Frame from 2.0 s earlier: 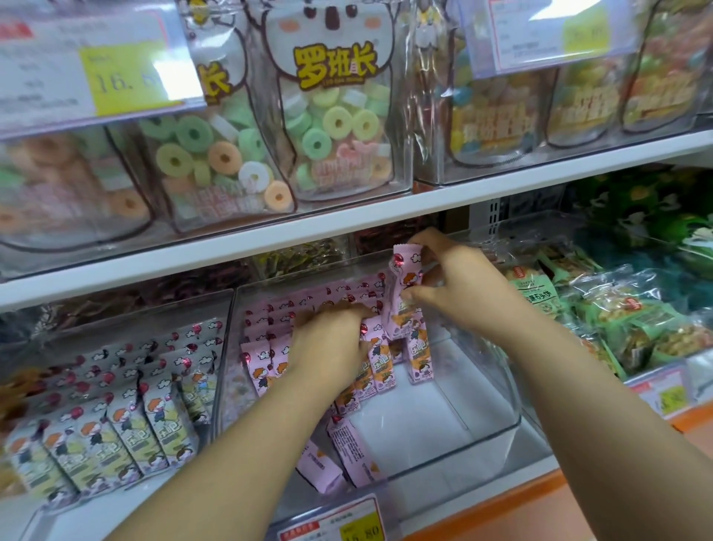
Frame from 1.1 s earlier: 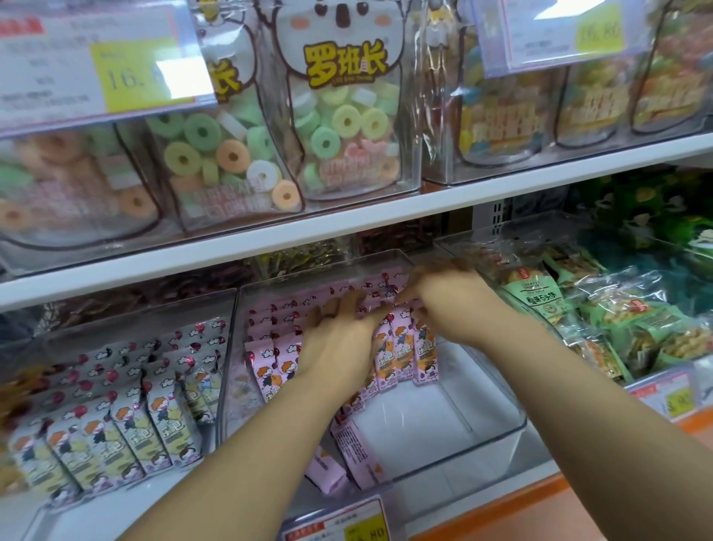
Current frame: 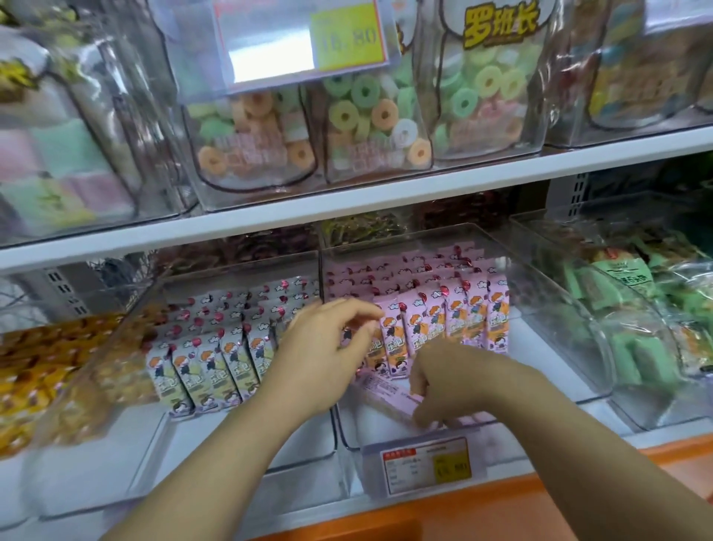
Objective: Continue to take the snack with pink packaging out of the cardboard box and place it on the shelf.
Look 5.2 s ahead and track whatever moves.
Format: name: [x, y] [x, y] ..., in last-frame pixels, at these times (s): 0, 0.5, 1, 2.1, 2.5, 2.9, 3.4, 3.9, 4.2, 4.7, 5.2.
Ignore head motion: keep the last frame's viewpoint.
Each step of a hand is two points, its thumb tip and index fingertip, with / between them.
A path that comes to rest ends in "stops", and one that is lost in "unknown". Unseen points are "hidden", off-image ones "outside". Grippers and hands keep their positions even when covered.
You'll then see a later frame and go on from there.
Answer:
pink snack packet: [387, 396] [418, 329] [429, 299] [439, 344] [466, 342] [493, 352] [486, 339] [488, 323] stops
pink snack packet: [462, 419] [436, 301] [493, 303] [461, 333] [485, 333] [511, 342] [511, 330] [512, 323] stops
left hand: [373, 320]/[385, 313] [397, 276]/[365, 273] [410, 277]/[414, 268] [425, 293]/[443, 265] [478, 300]/[478, 279] [517, 316]/[507, 287] [505, 307]/[504, 271] [442, 392]/[465, 375] outside outside outside
right hand: [419, 417]/[441, 409] [433, 349]/[424, 325] [487, 296]/[481, 280] [444, 325]/[451, 285] [485, 313]/[473, 280] [541, 290]/[535, 256] [534, 296]/[523, 271] [463, 421]/[444, 389] outside outside outside

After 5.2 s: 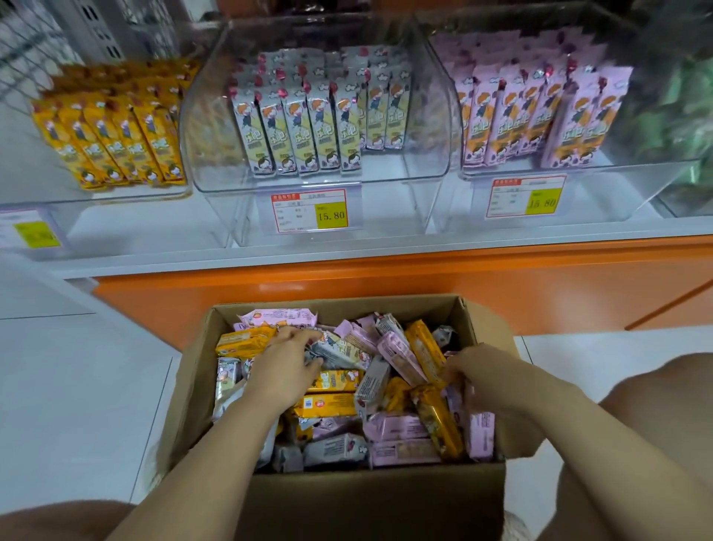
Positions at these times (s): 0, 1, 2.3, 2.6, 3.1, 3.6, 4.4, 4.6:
bunch of pink snack packets: hidden [375, 355] [367, 367] [383, 362] [433, 297] [656, 18] [568, 121] [560, 135]
left hand: [320, 353]/[319, 327] [294, 323]/[294, 299] [360, 383]/[359, 336] [391, 380]/[382, 325] [438, 317]/[452, 244] [616, 76]/outside [541, 107]/[536, 96] [542, 115]/[535, 103]
right hand: [465, 390]/[453, 386] [358, 361]/[350, 310] [379, 392]/[354, 333] [389, 387]/[368, 326] [432, 327]/[415, 254] [621, 96]/outside [583, 129]/[594, 51] [587, 135]/[590, 63]

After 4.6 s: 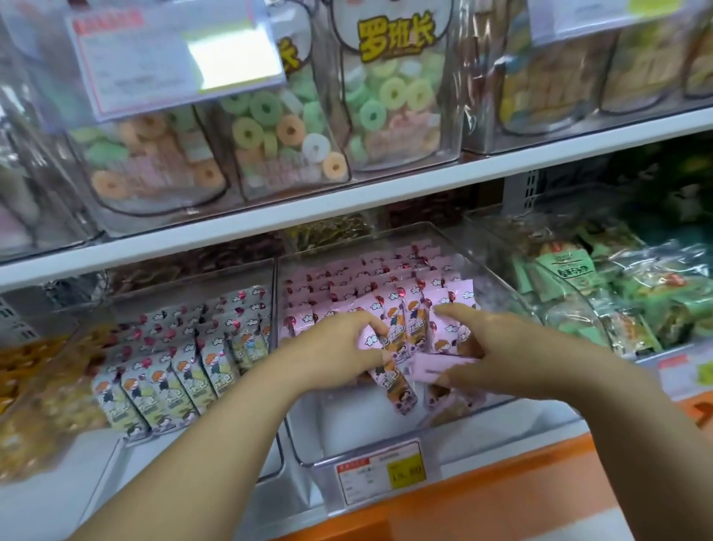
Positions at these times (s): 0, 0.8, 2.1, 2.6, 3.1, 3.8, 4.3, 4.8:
bunch of pink snack packets: [418, 368] [453, 349] [479, 336] [471, 340] [395, 332] [400, 345] [404, 348] [397, 363]
left hand: [394, 350]/[391, 330] [445, 338]/[437, 301] [478, 351]/[476, 328] [459, 343]/[463, 302] [382, 324]/[371, 293] [389, 322]/[386, 290] [372, 322]/[379, 297] [439, 368]/[450, 346]
right hand: [435, 375]/[421, 298] [488, 264]/[482, 228] [512, 295]/[523, 270] [521, 275]/[541, 271] [414, 328]/[415, 307] [425, 304]/[420, 280] [431, 319]/[411, 305] [491, 302]/[480, 286]

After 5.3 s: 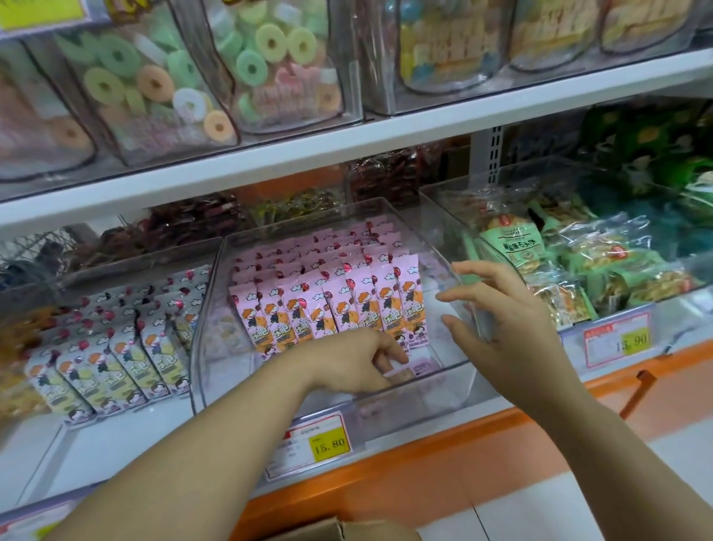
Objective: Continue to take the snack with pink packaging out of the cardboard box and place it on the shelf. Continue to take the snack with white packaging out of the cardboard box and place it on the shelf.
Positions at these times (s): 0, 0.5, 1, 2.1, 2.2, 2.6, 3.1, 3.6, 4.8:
pink snack packet: [403, 379] [344, 326] [262, 294] [297, 340] stops
left hand: [392, 382]/[409, 360] [331, 310]/[359, 309] [238, 288]/[221, 260] [281, 304]/[291, 256] [249, 331]/[264, 293] outside outside outside outside
right hand: [447, 313]/[440, 297] [380, 315]/[368, 262] [296, 320]/[296, 292] [311, 340]/[305, 317] [286, 367]/[273, 348] outside outside outside outside

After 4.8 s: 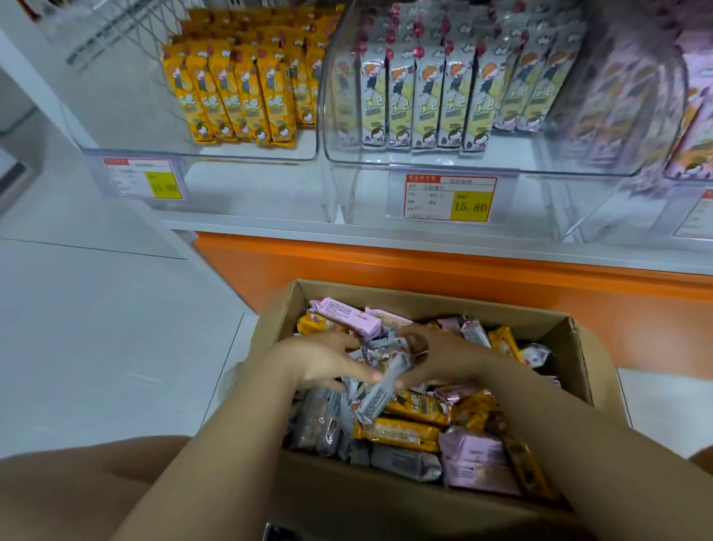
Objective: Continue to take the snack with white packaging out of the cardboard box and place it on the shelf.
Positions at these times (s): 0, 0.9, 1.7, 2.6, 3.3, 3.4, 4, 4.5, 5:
bunch of white snack packets: [379, 374] [383, 363] [448, 364] outside [436, 100] [435, 105] outside outside outside
left hand: [384, 376]/[361, 340] [388, 385]/[383, 332] [436, 372]/[438, 271] [434, 102]/[456, 17] [395, 125]/[438, 94] [396, 122]/[438, 96] [407, 43]/outside outside outside
right hand: [393, 383]/[392, 329] [390, 373]/[396, 321] [428, 365]/[445, 240] [437, 96]/outside [430, 156]/[424, 103] [426, 165]/[423, 123] [498, 52]/outside [508, 99]/[492, 7] [563, 35]/outside

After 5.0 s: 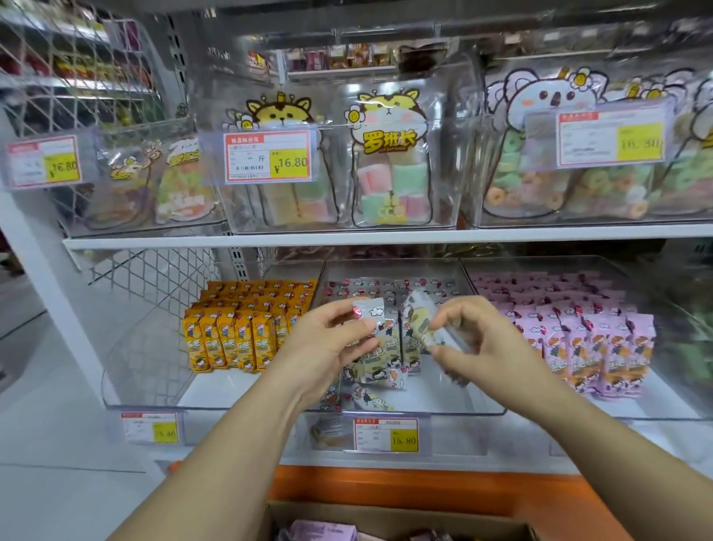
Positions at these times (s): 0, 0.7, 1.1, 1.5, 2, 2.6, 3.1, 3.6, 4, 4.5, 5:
bunch of white snack packets: [396, 335] [441, 323] [440, 326] [441, 326] [418, 328] stops
white snack packet: hidden hidden [455, 382] [455, 382] [455, 382] [454, 328] [455, 328] [456, 394] stops
white snack packet: [377, 376] [377, 376] [377, 376] [377, 376] [377, 376] [377, 376] [377, 376] [377, 376] [377, 376] [373, 383] [443, 335]
left hand: [374, 321]/[373, 302] [441, 305]/[426, 293] [441, 315]/[432, 302] [439, 319]/[442, 299] [433, 404]/[469, 400] [464, 339]/[464, 319] [460, 322]/[454, 293] [433, 314]/[436, 299] [352, 330]/[361, 319] [324, 343]/[332, 332] [412, 361]/[420, 350]
right hand: [427, 348]/[430, 330] [456, 312]/[441, 281] [456, 305]/[440, 284] [464, 306]/[453, 294] [472, 339]/[465, 333] [473, 341]/[464, 334] [473, 340]/[465, 334] [466, 341]/[458, 334] [406, 361]/[398, 350] [385, 393]/[398, 384] [432, 331]/[430, 300]

